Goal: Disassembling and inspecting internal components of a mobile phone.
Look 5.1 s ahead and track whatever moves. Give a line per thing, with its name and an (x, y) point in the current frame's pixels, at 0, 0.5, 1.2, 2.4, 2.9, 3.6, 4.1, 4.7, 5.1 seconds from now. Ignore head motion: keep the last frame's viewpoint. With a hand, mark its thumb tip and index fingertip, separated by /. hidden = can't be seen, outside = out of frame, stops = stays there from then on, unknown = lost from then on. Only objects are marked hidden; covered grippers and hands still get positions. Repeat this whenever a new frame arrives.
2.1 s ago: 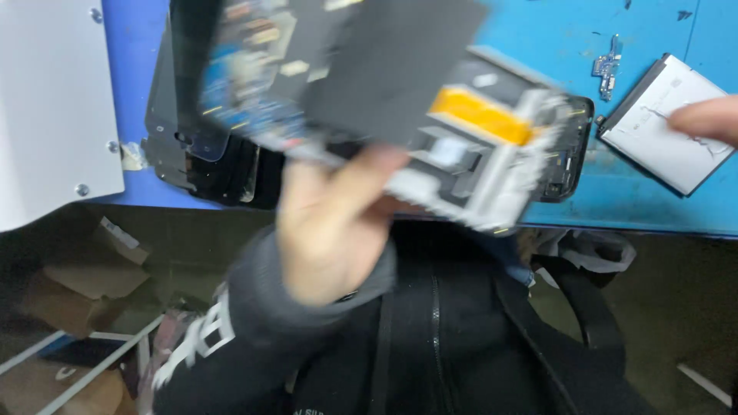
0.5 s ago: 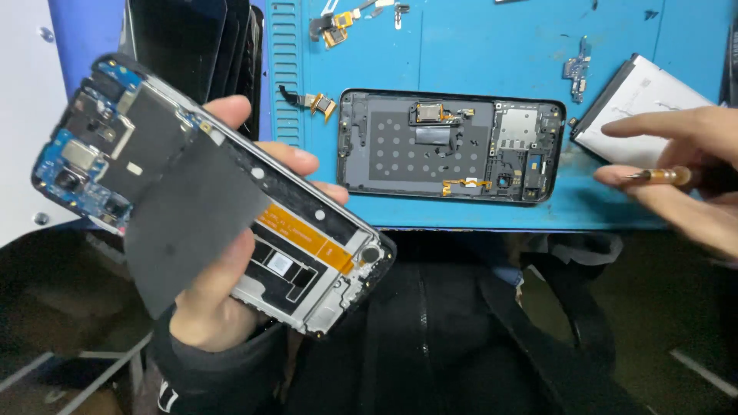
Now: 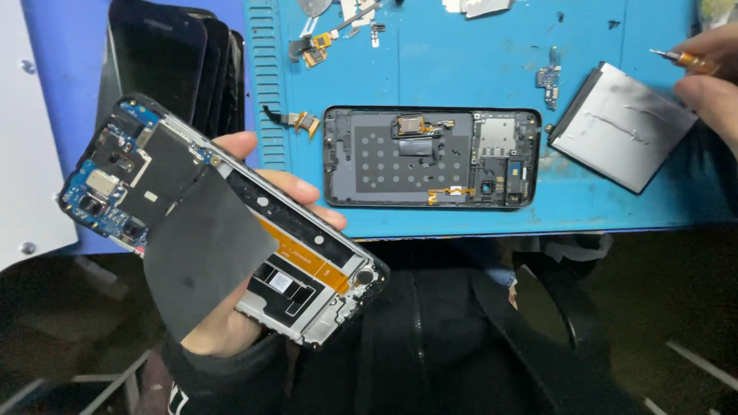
opened phone body with motherboard: (219, 221) (223, 206) (224, 206) (227, 220) (227, 217) (226, 209) (232, 186) (232, 188) (232, 201)
silver phone battery: (623, 127) (623, 127) (623, 127) (623, 127) (623, 127) (623, 127) (639, 96) (700, 82) (653, 105)
brown-handled screwdriver: (683, 88) (698, 31) (681, 28) (462, 160) (496, 171) (683, 113) (679, 125) outside (722, 132)
left hand: (189, 217)/(250, 137) (163, 219)/(249, 124) (214, 220)/(245, 132) (208, 256)/(267, 141) (199, 276)/(263, 138) (192, 259)/(259, 133) (216, 212)/(246, 116) (235, 202)/(241, 118) (211, 275)/(241, 122)

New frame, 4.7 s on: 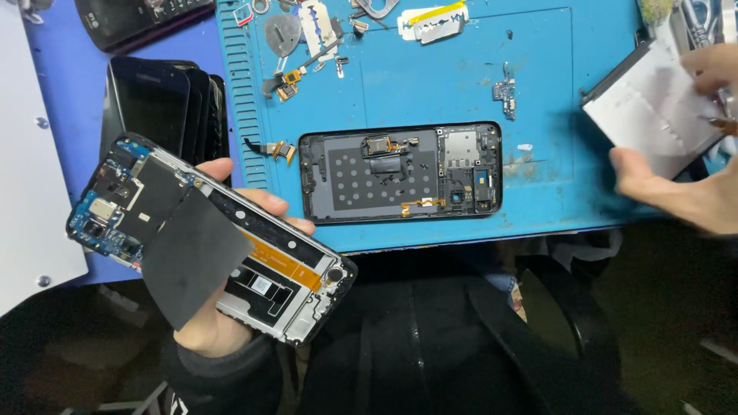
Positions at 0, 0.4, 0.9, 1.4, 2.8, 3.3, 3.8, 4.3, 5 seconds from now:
opened phone body with motherboard: (210, 239) (207, 253) (209, 260) (192, 299) (171, 309) (189, 302) (209, 293) (209, 293) (198, 308)
black phone back housing: (400, 173) (400, 173) (400, 173) (400, 173) (400, 173) (400, 173) (410, 165) (407, 159) (396, 143)
silver phone battery: (654, 110) (613, 132) (632, 71) stops
brown-handled screwdriver: (726, 124) (692, 150) (467, 202) (299, 148) (315, 41) (428, 69) (542, 98) (551, 87) (541, 81)
black and orange flex cable: (272, 149) (272, 149) (272, 149) (263, 144) (279, 57) (284, 42) stops
left hand: (206, 257)/(221, 168) (181, 332)/(219, 173) (165, 266)/(229, 181) (164, 280)/(216, 210) (133, 375)/(203, 219) (162, 292)/(218, 222) (171, 280)/(234, 208) (156, 307)/(231, 209) (158, 363)/(226, 217)
right hand: (621, 157)/(676, 66) (595, 173)/(621, 92) (433, 242)/(420, 139) (276, 176)/(260, 126) (304, 83)/(295, 66) (423, 62)/(423, 23) (492, 122)/(490, 99) (498, 116)/(496, 99) (493, 111)/(498, 94)

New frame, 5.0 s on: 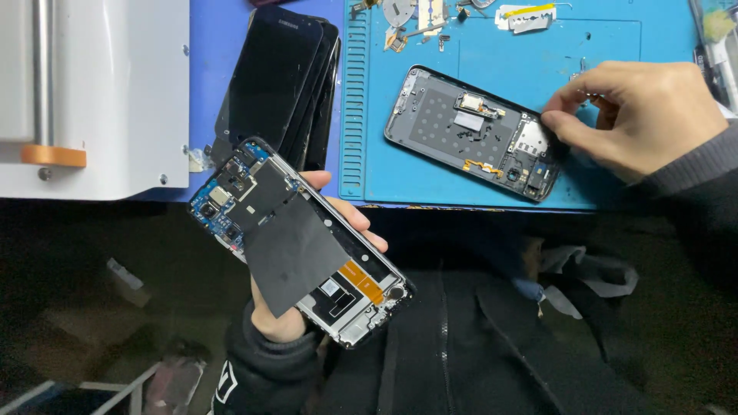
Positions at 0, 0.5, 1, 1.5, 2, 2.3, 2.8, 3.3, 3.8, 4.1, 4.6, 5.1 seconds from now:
opened phone body with motherboard: (300, 242) (300, 249) (299, 256) (304, 254) (309, 255) (322, 262) (461, 312) (544, 159) (526, 130) (539, 131) (547, 143) (541, 141)
black phone back housing: (475, 134) (478, 138) (473, 130) (468, 121) (439, 123) (422, 130) (417, 112) stops
brown-handled screwdriver: (602, 101) (610, 118) (593, 126) (574, 133) (528, 143) (496, 151) (633, 118) outside outside stops
left hand: (275, 276)/(324, 173) (269, 313)/(323, 178) (267, 309)/(322, 185) (273, 295)/(328, 183) (273, 307)/(337, 192) (290, 252)/(353, 197) (493, 329)/(504, 263) (596, 175)/(566, 107) (564, 146)/(514, 69) (580, 154)/(528, 68) (544, 200)/(540, 138) (503, 171)/(528, 157)
right hand: (557, 122)/(562, 109) (561, 138)/(569, 127) (547, 141)/(553, 127) (537, 147)/(555, 134) (489, 164)/(508, 151) (450, 167)/(476, 164) (568, 132)/(575, 106) outside/(730, 49) (713, 105)/(730, 43) (601, 207)/(674, 52) (603, 192)/(629, 86) (660, 171)/(711, 75)

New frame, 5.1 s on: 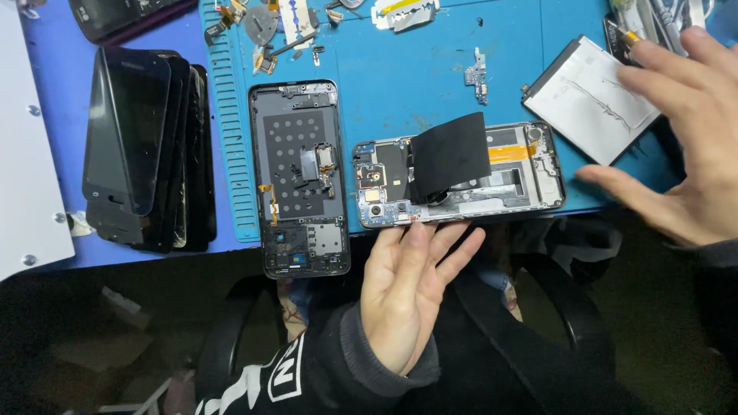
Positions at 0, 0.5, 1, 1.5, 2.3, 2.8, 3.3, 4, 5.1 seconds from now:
opened phone body with motherboard: (458, 174) (462, 182) (459, 163) (434, 179) stops
silver phone battery: (592, 100) (603, 96) (583, 84) stops
small blue charging circuit board: (476, 76) (476, 76) (476, 76) (476, 76) (476, 76) (447, 109) (500, 82) (544, 59) (593, 94)
left hand: (411, 223)/(443, 196) (432, 268)/(455, 207) (409, 263)/(453, 207) (487, 375)/(525, 313) (558, 275)/(573, 242) (510, 341)/(537, 321) (500, 381)/(540, 367) (274, 200)/(274, 202) (285, 194)/(273, 189)
right hand: (595, 181)/(625, 81) (608, 146)/(637, 89) (580, 180)/(586, 126) (588, 111)/(586, 59) (590, 106)/(598, 81) (478, 115)/(453, 88) unknown

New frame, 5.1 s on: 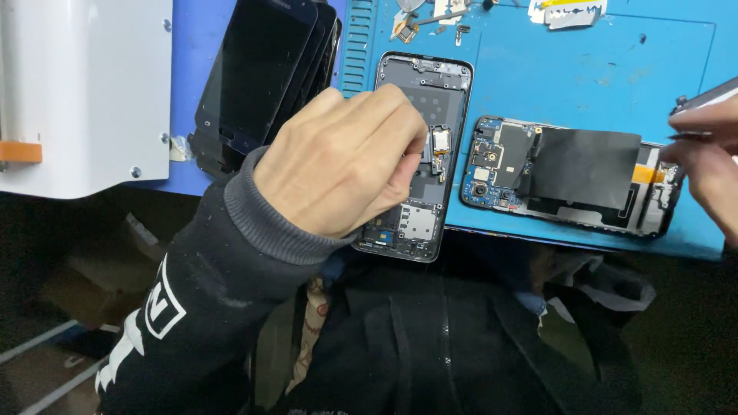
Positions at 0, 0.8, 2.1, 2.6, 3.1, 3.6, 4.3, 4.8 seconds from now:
small blue charging circuit board: (690, 136) (587, 112) (572, 143) (590, 138) (582, 134) (581, 131) (601, 123) (599, 121)
small black rubber port gasket: hidden hidden (572, 110) (565, 125) (579, 140) (577, 142) (591, 136) (593, 126)
left hand: (404, 148)/(398, 140) (537, 134)/(552, 117) (553, 108)/(561, 92) (550, 123)/(564, 104) (561, 137)/(577, 120) (563, 137)/(569, 120) (569, 143)/(578, 125) (563, 134)/(582, 116)
right hand: (674, 146)/(672, 140) (604, 131)/(614, 103) (604, 150)/(607, 111) (620, 140)/(651, 77) (621, 131)/(645, 87) (621, 125)/(650, 80) (621, 127)/(661, 84) (629, 125)/(668, 84)

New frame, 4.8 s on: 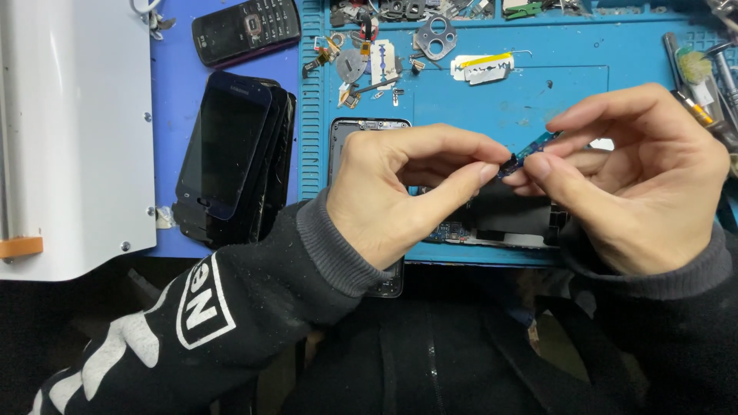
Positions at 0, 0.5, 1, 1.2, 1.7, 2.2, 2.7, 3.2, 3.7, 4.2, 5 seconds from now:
small blue charging circuit board: (525, 154) (519, 157) (514, 161) (518, 164) (502, 160) (502, 162) (496, 166) (498, 171) (503, 162) (501, 165) (513, 168)
small black rubber port gasket: (509, 164) (505, 156) (498, 171) (498, 171) (513, 151) (511, 151) (501, 151) (505, 151) (512, 160) (497, 166) (502, 165)
left hand: (485, 173)/(500, 156) (490, 180)/(498, 152) (493, 182)/(491, 160) (490, 180)/(488, 162) (488, 172)/(494, 150) (484, 174)/(491, 149) (481, 178)/(487, 137) (479, 179)/(480, 156) (486, 176)/(495, 149) (476, 173)/(487, 157) (476, 176)/(493, 159)
right hand: (545, 157)/(569, 121) (544, 158)/(570, 125) (533, 164)/(562, 132) (536, 166)/(560, 137) (530, 139)/(553, 126) (528, 143)/(545, 118) (525, 150)/(528, 142) (526, 155)/(526, 147) (533, 147)/(535, 141) (520, 156)/(525, 141) (530, 160)/(549, 128)

